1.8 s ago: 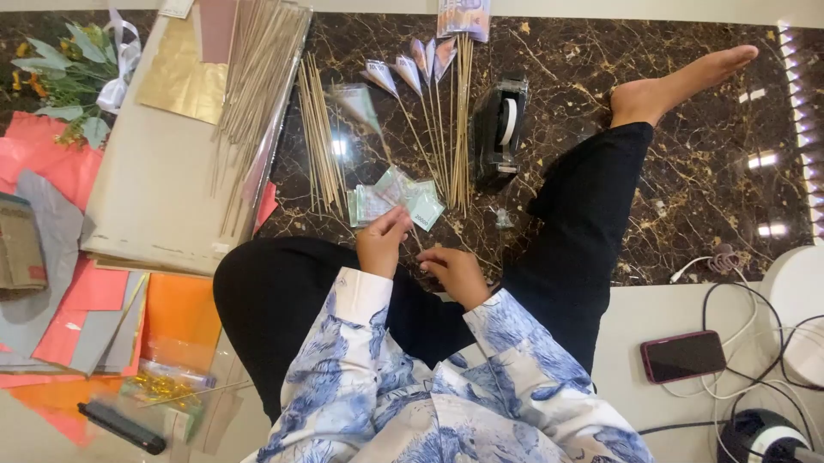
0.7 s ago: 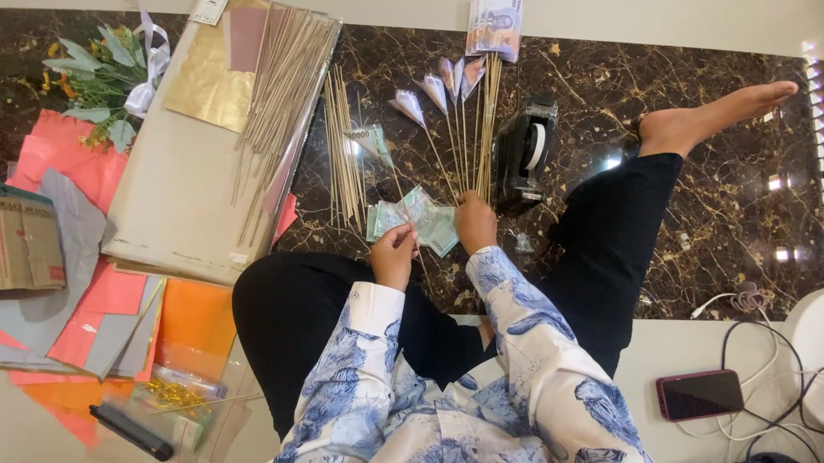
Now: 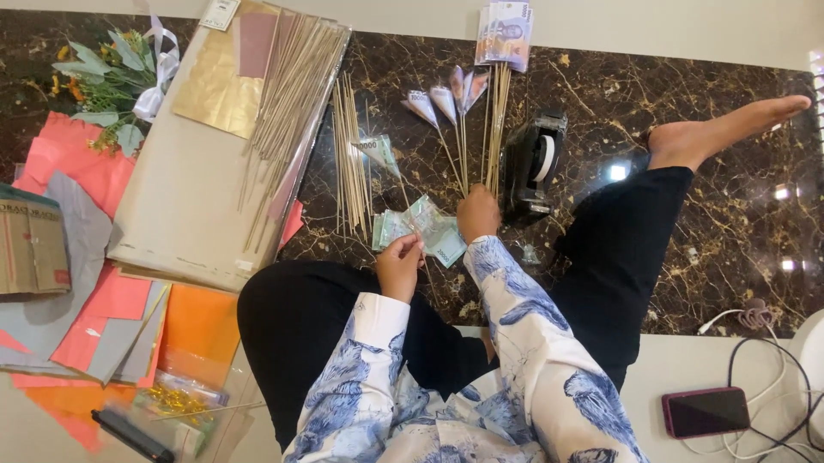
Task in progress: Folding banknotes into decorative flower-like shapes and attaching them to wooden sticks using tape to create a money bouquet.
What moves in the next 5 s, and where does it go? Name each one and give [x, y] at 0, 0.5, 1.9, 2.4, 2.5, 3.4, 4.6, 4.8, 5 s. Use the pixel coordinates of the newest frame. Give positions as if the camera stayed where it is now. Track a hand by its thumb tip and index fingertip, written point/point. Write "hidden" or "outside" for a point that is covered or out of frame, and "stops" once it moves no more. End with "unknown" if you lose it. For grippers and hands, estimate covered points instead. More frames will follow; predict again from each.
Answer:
bunch of purple banknote cones on sticks: [451, 108] [474, 109] [487, 227] [486, 235] [485, 237] [480, 247] [514, 264] [517, 273] [522, 277]
green banknote cone on a stick: [384, 158] [405, 176] [443, 204] stops
left hand: [421, 245]/[419, 236] [436, 251]/[432, 243] [475, 270]/[470, 291] [468, 272]/[475, 293] [477, 274]/[481, 253] [488, 279]/[479, 243] [465, 279]/[478, 272] [458, 267]/[472, 251] [453, 285]/[470, 248]
right hand: [464, 202]/[475, 195] [474, 214]/[480, 212] [477, 274]/[479, 267] [467, 276]/[474, 266] [468, 276]/[474, 268] [472, 285]/[470, 277] [485, 281]/[482, 289] [485, 282]/[482, 286] [484, 282]/[483, 279]

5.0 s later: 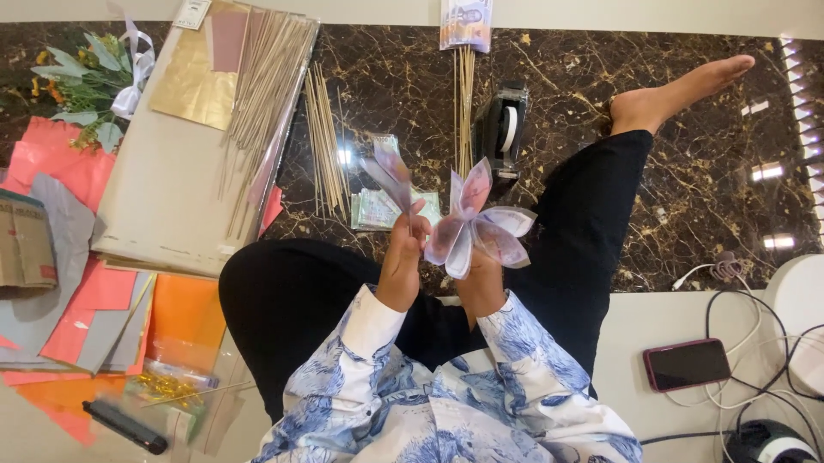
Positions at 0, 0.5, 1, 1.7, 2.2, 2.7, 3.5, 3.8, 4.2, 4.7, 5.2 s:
bunch of purple banknote cones on sticks: [469, 221] [451, 225] [453, 228] [439, 229] [447, 241] [447, 242] [453, 247] [455, 247] [444, 235] [444, 232] [438, 199]
left hand: [411, 237]/[426, 206] [430, 247]/[441, 241] [431, 255]/[441, 247] [432, 244]/[440, 235] [437, 253]/[442, 241] [446, 249]/[453, 240] [446, 264]/[458, 254] [444, 265]/[456, 256] [432, 241]/[439, 230] [434, 247]/[436, 232] [434, 237]/[436, 240]
right hand: [443, 239]/[443, 237] [437, 242]/[441, 226] [453, 245]/[454, 234] [446, 253]/[440, 244] [480, 228]/[459, 239] [475, 234]/[464, 256] [478, 247]/[473, 256] [475, 252]/[478, 255] [557, 188]/[540, 189] [419, 235]/[407, 217] [423, 265]/[423, 262]

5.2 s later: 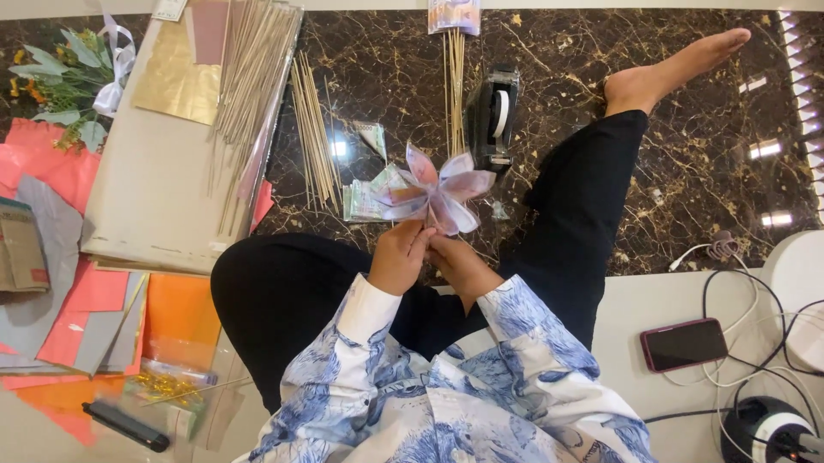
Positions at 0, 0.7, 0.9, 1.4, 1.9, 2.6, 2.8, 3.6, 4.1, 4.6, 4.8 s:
bunch of purple banknote cones on sticks: [434, 193] [443, 174] [440, 170] [389, 141] [410, 87] [403, 78] stops
green banknote cone on a stick: [373, 141] [373, 141] [373, 141] [373, 141] [373, 141] [369, 141] [373, 143] [323, 134] [425, 58] [438, 77] [434, 79]
left hand: [431, 233]/[433, 235] [434, 237]/[436, 214] [437, 234]/[437, 218] [411, 208]/[416, 202] [390, 207]/[384, 195] [397, 228]/[388, 216] [393, 230]/[388, 219] [387, 215]/[380, 202] [374, 212]/[371, 201] [380, 214]/[373, 203] [382, 214]/[373, 202]
right hand: [420, 259]/[421, 255] [432, 259]/[426, 252] [433, 261]/[429, 254] [423, 271]/[425, 264] [430, 218]/[429, 220] [432, 177]/[441, 169] [430, 198]/[432, 194] [420, 260]/[418, 257] [440, 223]/[439, 218] [444, 219]/[455, 210] [412, 237]/[423, 212]

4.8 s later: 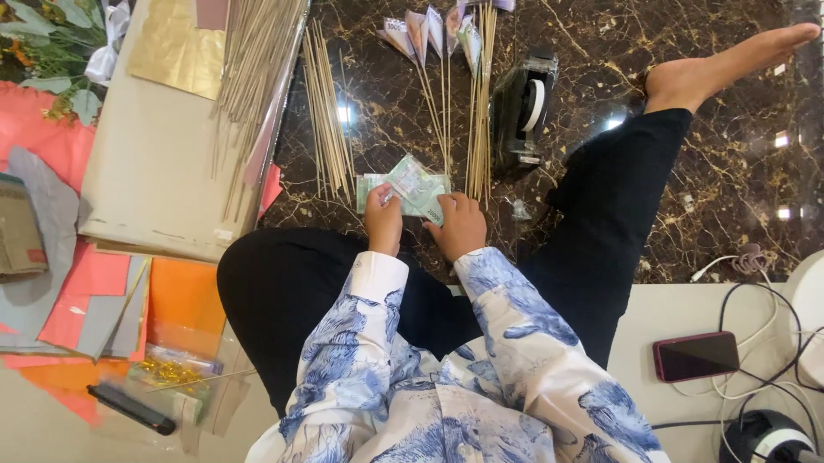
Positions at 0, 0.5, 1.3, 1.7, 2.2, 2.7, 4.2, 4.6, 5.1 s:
green 20000 banknote: [421, 189] [427, 172] [431, 189] [460, 208] [442, 193] [468, 174] [439, 198] [400, 180] [409, 168]
thin wooden stick: hidden hidden hidden hidden hidden hidden [513, 177] [491, 195] [439, 248]
left hand: [397, 196]/[388, 182] [402, 198]/[399, 181] [426, 196]/[424, 188] [420, 201]/[431, 183] [421, 202]/[417, 197] [324, 155]/[320, 152] [457, 237]/[443, 225] [399, 194]/[406, 191] [410, 184]/[411, 184]
right hand: [428, 222]/[442, 197] [452, 200]/[450, 194] [492, 196]/[473, 186] [474, 201]/[479, 194] [477, 200]/[484, 196] [502, 191]/[509, 190] [476, 199]/[477, 188] [480, 204]/[470, 187] [433, 235]/[426, 235]

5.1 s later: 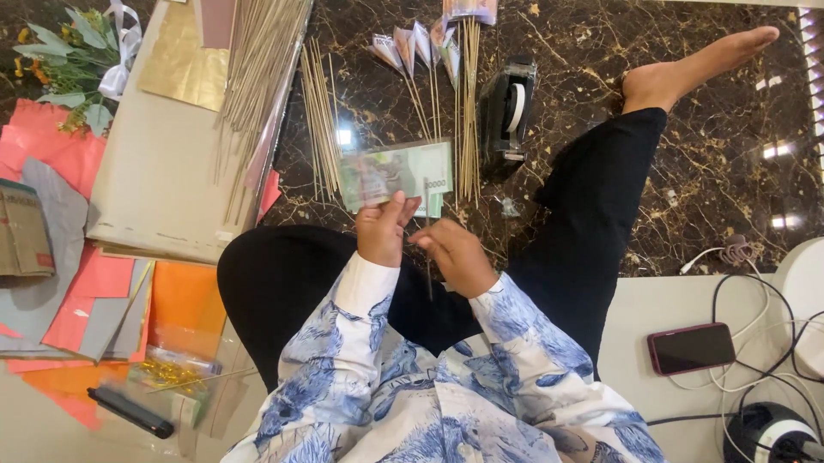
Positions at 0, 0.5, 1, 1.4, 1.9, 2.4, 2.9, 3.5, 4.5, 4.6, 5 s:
green 20000 banknote: [397, 175] [411, 180] [438, 193] [451, 203] [461, 199] [459, 196] [461, 190] [458, 191] [456, 196] [450, 194] [422, 192]
thin wooden stick: [427, 251] [429, 264] [422, 273] [421, 289] [430, 275] [439, 262] [439, 262] [442, 263] [441, 265] [436, 262] [424, 258]
left hand: [399, 191]/[401, 191] [427, 198]/[431, 214] [444, 213]/[440, 235] [455, 229]/[456, 206] [448, 223]/[446, 214] [450, 215]/[451, 213] [450, 216]/[452, 212] [453, 218]/[453, 211] [449, 220]/[447, 213] [443, 220]/[441, 209] [419, 219]/[417, 207]
right hand: [422, 238]/[415, 238] [420, 242]/[421, 252] [469, 192]/[483, 160] [473, 201]/[470, 189] [478, 186]/[469, 175] [472, 185]/[464, 172] [472, 190]/[465, 164] [469, 192]/[462, 172] [490, 167]/[479, 147] [542, 116]/[532, 99] [520, 137]/[524, 131]

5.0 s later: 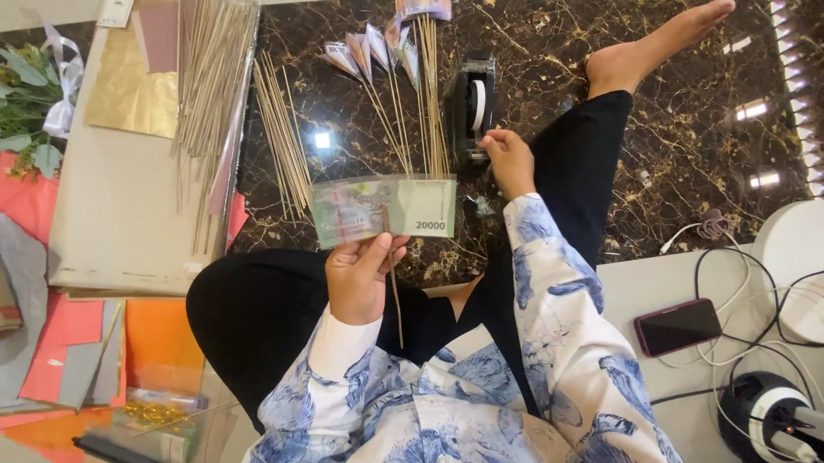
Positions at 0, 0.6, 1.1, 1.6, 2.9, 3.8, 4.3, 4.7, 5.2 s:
green 20000 banknote: [384, 210] [379, 206] [381, 209] [384, 210] [362, 237] [372, 232] [386, 211] [405, 222] [402, 222]
thin wooden stick: [393, 275] [389, 274] [389, 278] [390, 281] hidden hidden [403, 285] [412, 291] [405, 292]
piece of clear tape: hidden hidden [481, 157] [480, 157] [379, 239] hidden hidden hidden hidden
left hand: [384, 237]/[381, 224] [378, 236]/[376, 221] [380, 238]/[380, 226] [384, 240]/[380, 225] [394, 247]/[386, 234] [368, 250]/[370, 239] [393, 240]/[385, 235] [408, 251]/[391, 231] [403, 252]/[395, 240]
right hand: [485, 140]/[488, 134] [482, 158]/[497, 148] [479, 167]/[495, 159] [488, 171]/[495, 162] [379, 237]/[390, 225] [371, 242]/[394, 216] [396, 272]/[415, 210] [390, 242]/[423, 195] [390, 241]/[423, 198]

